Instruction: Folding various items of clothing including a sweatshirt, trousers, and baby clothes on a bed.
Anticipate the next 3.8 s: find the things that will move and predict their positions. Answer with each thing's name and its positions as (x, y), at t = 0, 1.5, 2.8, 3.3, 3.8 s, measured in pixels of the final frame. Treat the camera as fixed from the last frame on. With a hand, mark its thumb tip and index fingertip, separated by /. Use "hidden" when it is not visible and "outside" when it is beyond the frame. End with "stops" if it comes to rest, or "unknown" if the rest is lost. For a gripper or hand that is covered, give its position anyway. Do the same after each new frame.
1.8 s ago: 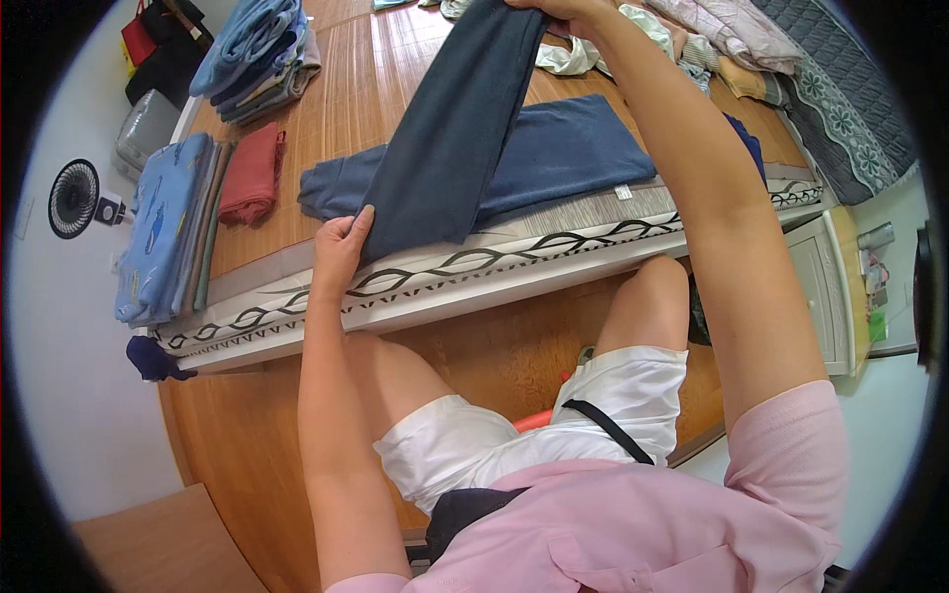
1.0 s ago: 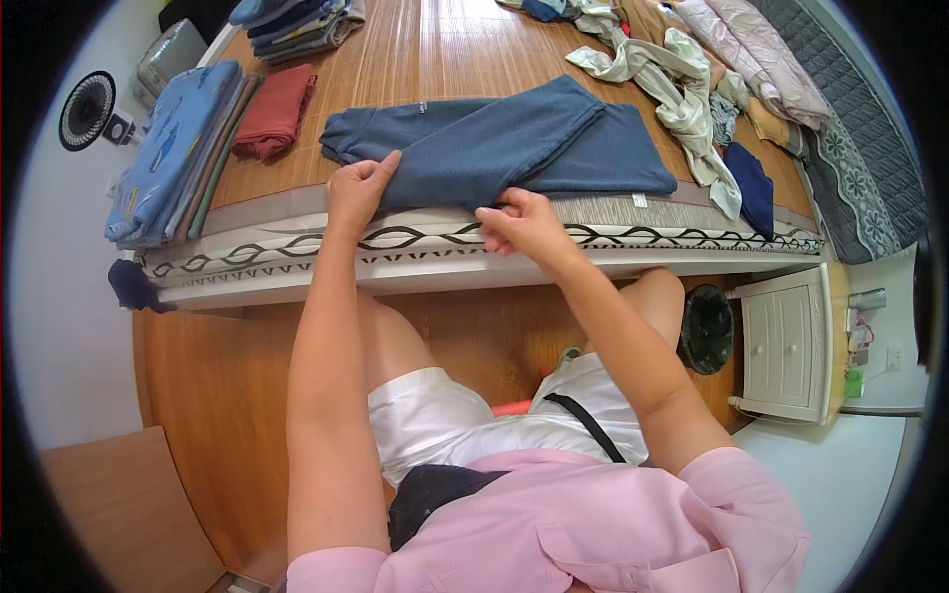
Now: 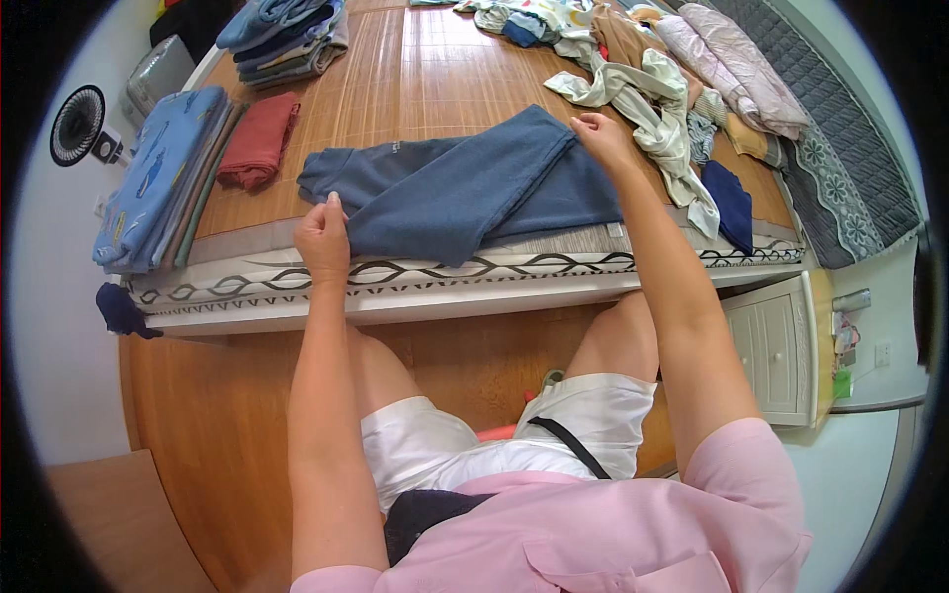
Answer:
dark blue sweatshirt: (467, 190) (446, 194) stops
left hand: (328, 198)/(336, 224) (301, 184)/(274, 187) (334, 239)/(331, 243) (330, 239)/(328, 241) (327, 232)/(289, 226)
right hand: (562, 118)/(569, 121) (571, 163)/(591, 147) (393, 154)/(394, 119) (543, 155)/(555, 126) (487, 215)/(488, 177)

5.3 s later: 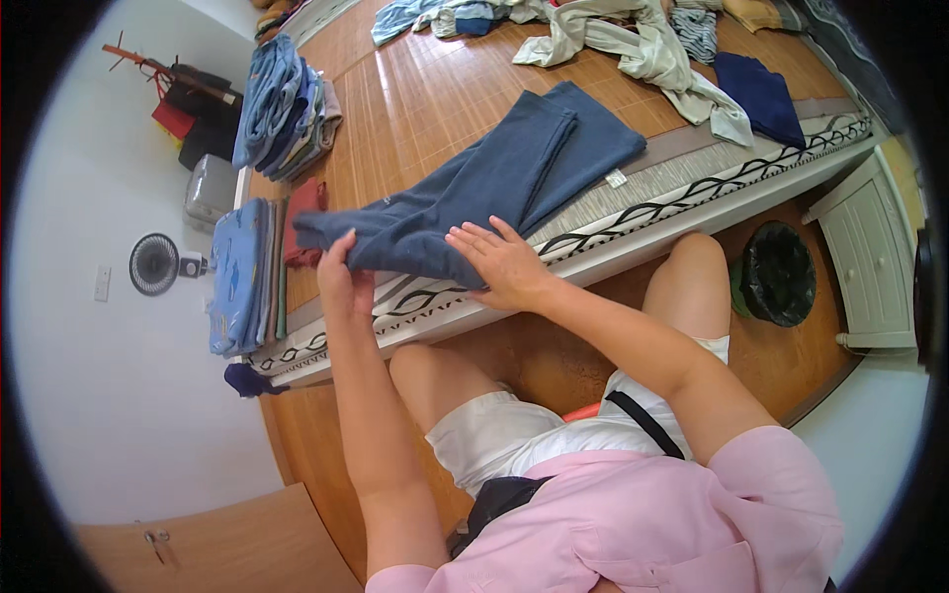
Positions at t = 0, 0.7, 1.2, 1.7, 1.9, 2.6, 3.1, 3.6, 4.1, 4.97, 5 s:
dark blue sweatshirt: (482, 185) (558, 147) (540, 146) (524, 180) (521, 179) (538, 166) (537, 155) (568, 198) (568, 198) (459, 221) (451, 222)
left hand: (354, 233)/(354, 223) (542, 178)/(512, 147) (447, 202)/(425, 198) (467, 224)/(462, 220) (451, 229)/(451, 225) (511, 140)/(490, 141) (575, 160)/(545, 145) (582, 191)/(531, 145) (587, 186)/(530, 144) (418, 232)/(450, 210) (405, 235)/(439, 210)
right hand: (475, 292)/(456, 237) (470, 286)/(474, 248) (501, 215)/(497, 186) (487, 176)/(483, 148) (480, 197)/(477, 167) (483, 270)/(499, 217) (501, 273)/(515, 248) (482, 144)/(465, 108) (540, 131)/(572, 107) (485, 188)/(493, 187) (477, 186)/(486, 182)

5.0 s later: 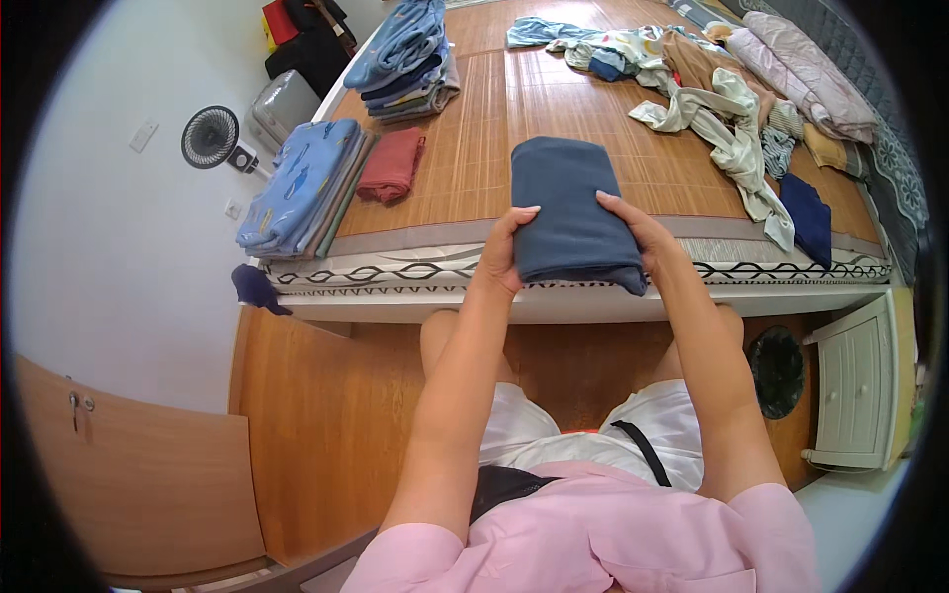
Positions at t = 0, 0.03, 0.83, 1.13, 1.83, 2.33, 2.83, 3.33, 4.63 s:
dark blue sweatshirt: (571, 212) (566, 209) (356, 94) (379, 158) (388, 157) stops
brown long-sleeve top with bear print: hidden hidden hidden hidden hidden (701, 59) (701, 59) (701, 59) outside
left hand: (533, 206)/(558, 203) (523, 203)/(551, 198) (333, 116)/(349, 105) (368, 174)/(372, 178) (410, 146)/(389, 125) (458, 163)/(445, 137) (579, 245)/(555, 205) (570, 247)/(554, 209) (581, 238)/(561, 204)
right hand: (597, 197)/(591, 203) (592, 192)/(586, 196) (587, 193)/(598, 167) (587, 194)/(597, 167) (590, 194)/(600, 167) (581, 191)/(593, 166) (577, 192)/(588, 170) (656, 78)/(669, 67) unknown

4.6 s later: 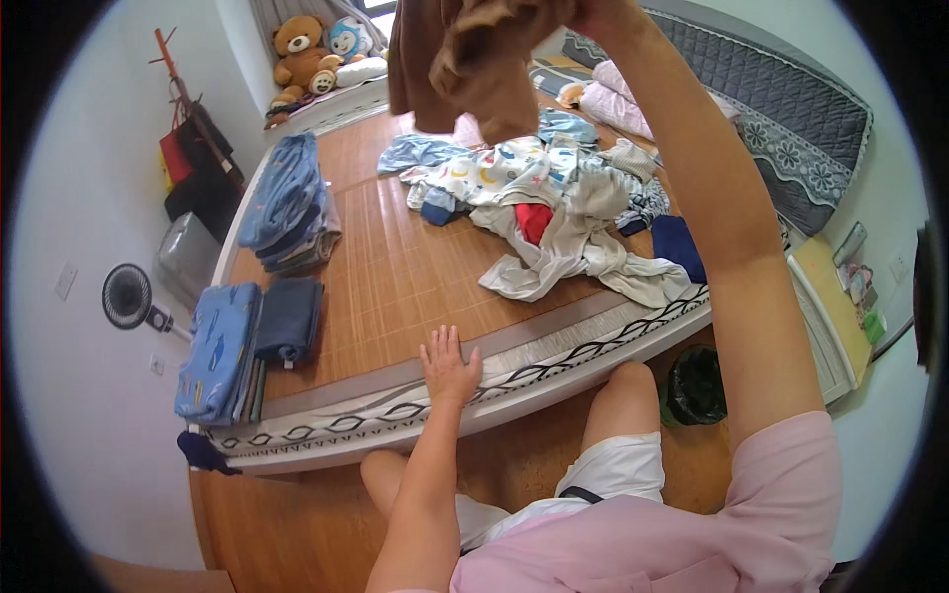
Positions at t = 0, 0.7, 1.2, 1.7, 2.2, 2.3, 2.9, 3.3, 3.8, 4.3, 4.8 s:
brown long-sleeve top with bear print: (467, 59) (509, 343) (531, 394) (539, 395) (598, 425) (590, 422) (558, 461) (547, 445) (551, 454) (585, 506) (668, 453)
left hand: (478, 352)/(452, 327) (560, 411)/(511, 369) (557, 470)/(560, 439) (579, 480)/(577, 445) (540, 380)/(538, 361) (520, 371)/(502, 320) (326, 363)/(341, 316) (322, 362)/(341, 325) (325, 368)/(326, 352) (356, 493)/(361, 484) (602, 525)/(583, 452)
right hand: outside (556, 331)/(535, 325) (614, 378)/(566, 382) (601, 403)/(591, 396) (584, 447)/(586, 369) (575, 436)/(597, 363) (667, 277)/(646, 266) (648, 268)/(625, 257) (653, 297)/(630, 278) (689, 347)/(670, 342) (687, 331)/(659, 326)

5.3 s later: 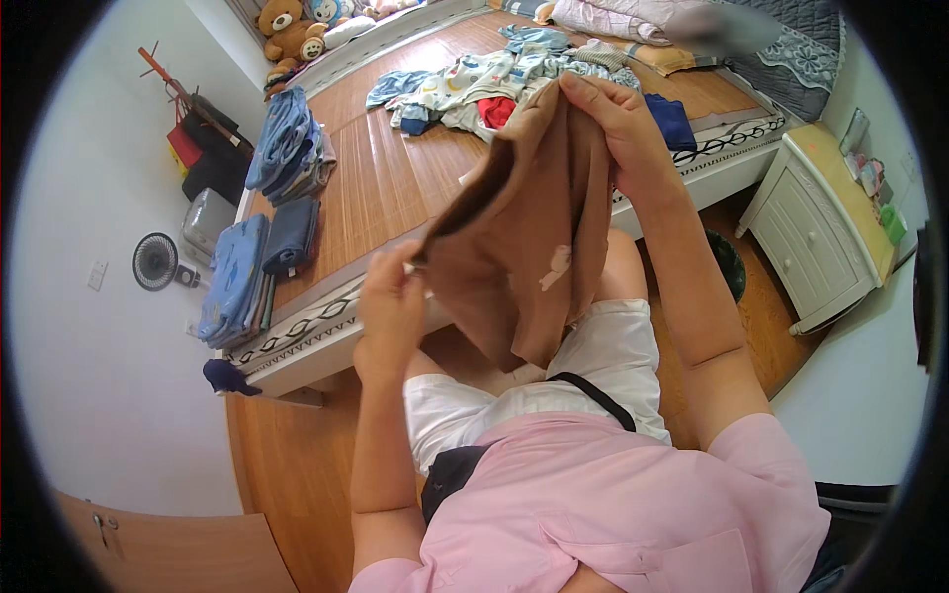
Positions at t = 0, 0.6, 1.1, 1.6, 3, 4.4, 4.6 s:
brown long-sleeve top with bear print: (526, 237) (449, 307) (444, 349) (470, 352) (402, 281) (377, 255) (373, 254)
left hand: (418, 271)/(422, 248) (313, 272)/(345, 244) (432, 325)/(425, 286) (457, 347)/(461, 301) (192, 213)/(208, 166) (74, 242)/(73, 212) (82, 234)/(82, 208)
right hand: (561, 80)/(543, 92) (529, 300)/(510, 285) (488, 371)/(480, 370) (487, 324)/(482, 313) (491, 385)/(484, 367) (567, 242)/(564, 209) (585, 255)/(582, 241)

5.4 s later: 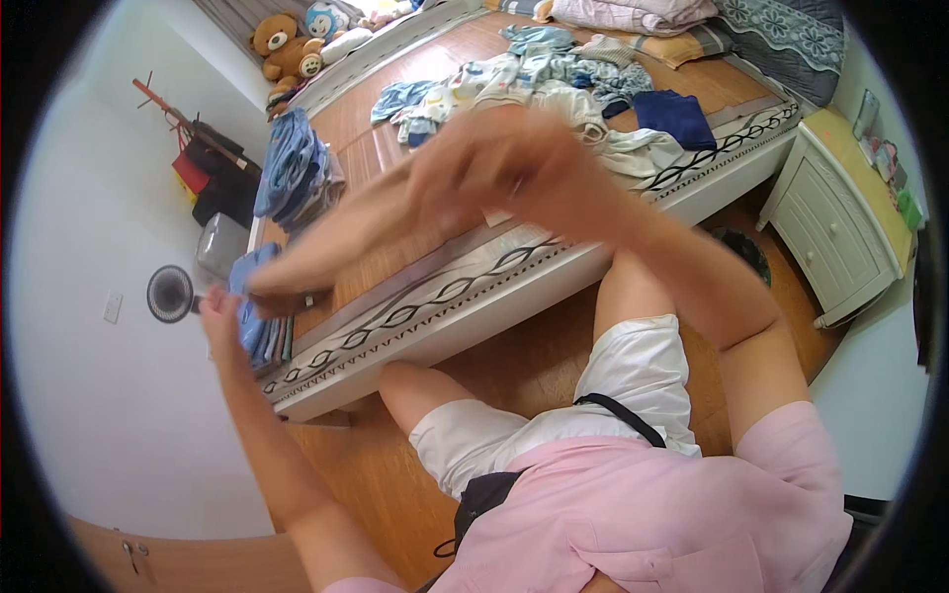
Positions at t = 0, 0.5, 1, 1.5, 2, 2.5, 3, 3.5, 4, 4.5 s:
brown long-sleeve top with bear print: (371, 222) (367, 292) (365, 292) (378, 284) (385, 277) (388, 278) (393, 265) (404, 252) (398, 242) (405, 241)
cream long-sleeve garment: (630, 145) (630, 145) (630, 145) (630, 145) (630, 145) (630, 145) (630, 145) (603, 122) (588, 120) (588, 120)
left hand: (236, 287)/(224, 276) (429, 390)/(419, 365) (412, 386)/(403, 365) (417, 380)/(422, 370) (356, 417)/(352, 408) (413, 423)/(402, 415) (294, 436)/(279, 423) (258, 466)/(246, 457) (259, 448)/(263, 459) (256, 441)/(254, 447)
right hand: (471, 202)/(468, 189) (442, 406)/(417, 363) (443, 383)/(426, 342) (444, 383)/(433, 378) (448, 414)/(438, 406) (440, 407)/(430, 391) (428, 367)/(418, 342) (607, 134)/(613, 130) (482, 174)/(492, 171) (504, 177)/(505, 170)

